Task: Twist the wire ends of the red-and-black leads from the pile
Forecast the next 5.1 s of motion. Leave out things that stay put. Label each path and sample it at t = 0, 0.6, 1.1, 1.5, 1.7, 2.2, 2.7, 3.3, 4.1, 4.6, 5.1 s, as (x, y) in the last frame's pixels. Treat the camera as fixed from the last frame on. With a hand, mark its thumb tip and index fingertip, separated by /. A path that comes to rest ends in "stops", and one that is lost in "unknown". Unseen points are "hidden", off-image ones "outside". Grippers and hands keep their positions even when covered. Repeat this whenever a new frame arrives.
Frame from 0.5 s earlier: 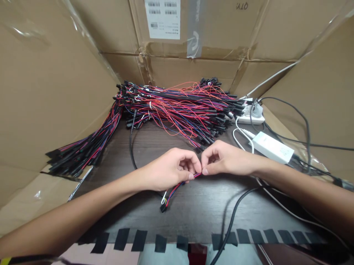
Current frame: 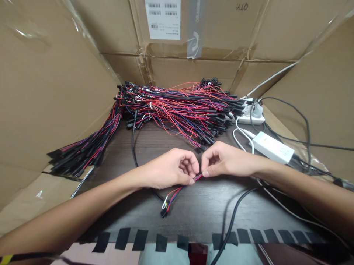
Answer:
left hand: (195, 185)/(196, 175) (196, 180)/(200, 179) (193, 182)/(208, 175) (195, 179)/(209, 174) (194, 180)/(210, 177) (194, 186)/(210, 180) (197, 184)/(208, 179) (197, 187)/(207, 182) (200, 184)/(208, 179) (200, 184)/(208, 181) (195, 183)/(211, 178)
right hand: (204, 179)/(207, 178) (205, 173)/(206, 172) (204, 170)/(207, 169) (205, 172)/(207, 170) (205, 174)/(207, 172) (206, 176)/(207, 173) (205, 177)/(208, 174) (205, 179)/(207, 176) (203, 177)/(207, 173) (203, 177)/(207, 174) (207, 172)/(208, 171)

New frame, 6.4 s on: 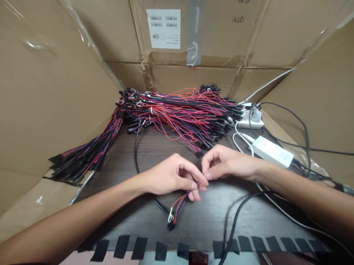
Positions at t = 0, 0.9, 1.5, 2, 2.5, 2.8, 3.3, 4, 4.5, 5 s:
red-and-black wire lead with black connector: (198, 185) (197, 182) (197, 184) (198, 182) (197, 182) (197, 182) (196, 182) (197, 182) (197, 181) (198, 178)
left hand: (201, 190)/(208, 189) (203, 187)/(207, 189) (201, 190)/(208, 191) (201, 189)/(209, 188) (200, 183)/(206, 186) (199, 187)/(206, 187) (195, 186)/(203, 189) stops
right hand: (206, 181)/(208, 181) (200, 182)/(206, 180) (206, 183)/(207, 181) (207, 179)/(206, 180) (204, 179)/(206, 180) (204, 181)/(206, 181) (204, 182)/(205, 182) (203, 179)/(204, 179) (202, 177)/(203, 176) (205, 166)/(205, 167)

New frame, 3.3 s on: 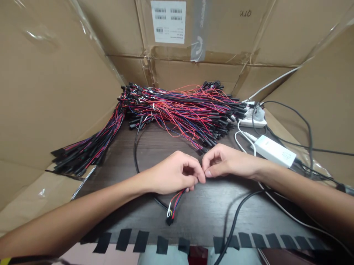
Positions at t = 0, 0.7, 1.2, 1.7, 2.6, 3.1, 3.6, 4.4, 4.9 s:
red-and-black wire lead with black connector: (198, 179) (199, 179) (198, 178) (200, 174) (200, 176) (204, 179) (211, 188) (218, 197) (219, 197)
piece of black tape: hidden hidden hidden hidden hidden (217, 202) (215, 191) (220, 199) (221, 199)
left hand: (197, 182)/(204, 186) (197, 184)/(208, 182) (195, 183)/(208, 181) (196, 183)/(207, 180) (195, 186)/(208, 181) (200, 190)/(213, 181) (211, 200)/(223, 194) (218, 206)/(239, 197) (220, 209)/(239, 196)
right hand: (205, 179)/(207, 178) (205, 175)/(206, 176) (204, 174)/(205, 173) (207, 163)/(207, 164) (204, 254)/(212, 263) (218, 200)/(222, 201) (219, 208)/(219, 195) (225, 200)/(225, 205) (224, 198)/(224, 203)

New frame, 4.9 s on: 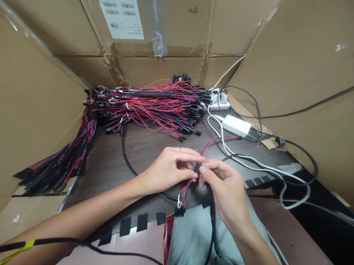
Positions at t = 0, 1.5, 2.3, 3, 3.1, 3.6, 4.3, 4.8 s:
piece of black tape: (197, 169) (219, 153) (215, 154) (215, 155) (215, 156) (214, 155) (194, 161) (193, 161)
left hand: (198, 176)/(209, 162) (198, 173)/(207, 158) (198, 168)/(207, 158) (198, 172)/(207, 157) (198, 171)/(207, 156) (198, 169)/(206, 156) stops
right hand: (199, 167)/(201, 171) (206, 163)/(222, 155) (197, 162)/(218, 153) (197, 162)/(218, 154) (197, 162)/(218, 154) (197, 161)/(217, 153) (198, 160)/(198, 163) (194, 160)/(195, 164)

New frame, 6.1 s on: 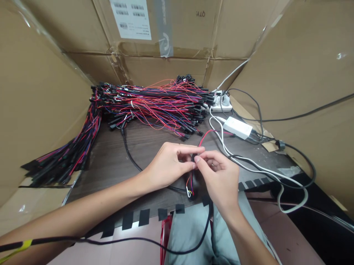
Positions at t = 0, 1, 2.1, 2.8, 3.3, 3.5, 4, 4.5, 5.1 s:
red-and-black wire lead with black connector: (195, 159) (195, 156) (192, 149) (192, 151) (191, 149) (191, 150) stops
piece of black tape: (194, 158) (194, 156) (192, 148) (193, 151) (191, 149) (191, 150) stops
left hand: (196, 165)/(205, 151) (199, 165)/(200, 139) (194, 156)/(192, 160) (197, 157)/(190, 161) (192, 153)/(191, 152) (190, 153)/(191, 154) (186, 153)/(190, 157) (189, 153)/(188, 158) (190, 153)/(191, 158)
right hand: (197, 157)/(196, 161) (194, 153)/(196, 158) (199, 149)/(195, 152) (197, 150)/(192, 153) (194, 148)/(191, 153) (194, 147)/(191, 152) (193, 150)/(192, 155) stops

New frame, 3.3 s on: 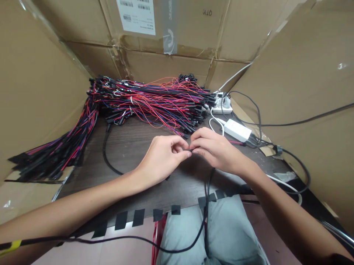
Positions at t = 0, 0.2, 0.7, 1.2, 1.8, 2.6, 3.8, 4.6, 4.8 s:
left hand: (191, 154)/(190, 153) (189, 154)/(190, 155) (185, 153)/(189, 158) (188, 154)/(187, 158) (189, 154)/(190, 158) (190, 151)/(191, 155) (191, 151)/(188, 156) (194, 158)/(193, 164) (198, 156)/(191, 164)
right hand: (194, 149)/(190, 153) (194, 148)/(190, 153) (192, 151)/(190, 155) (195, 152)/(189, 154) (193, 152)/(189, 155) (192, 147)/(192, 152) (191, 147)/(190, 151) (205, 140)/(202, 144) (206, 135)/(200, 140)

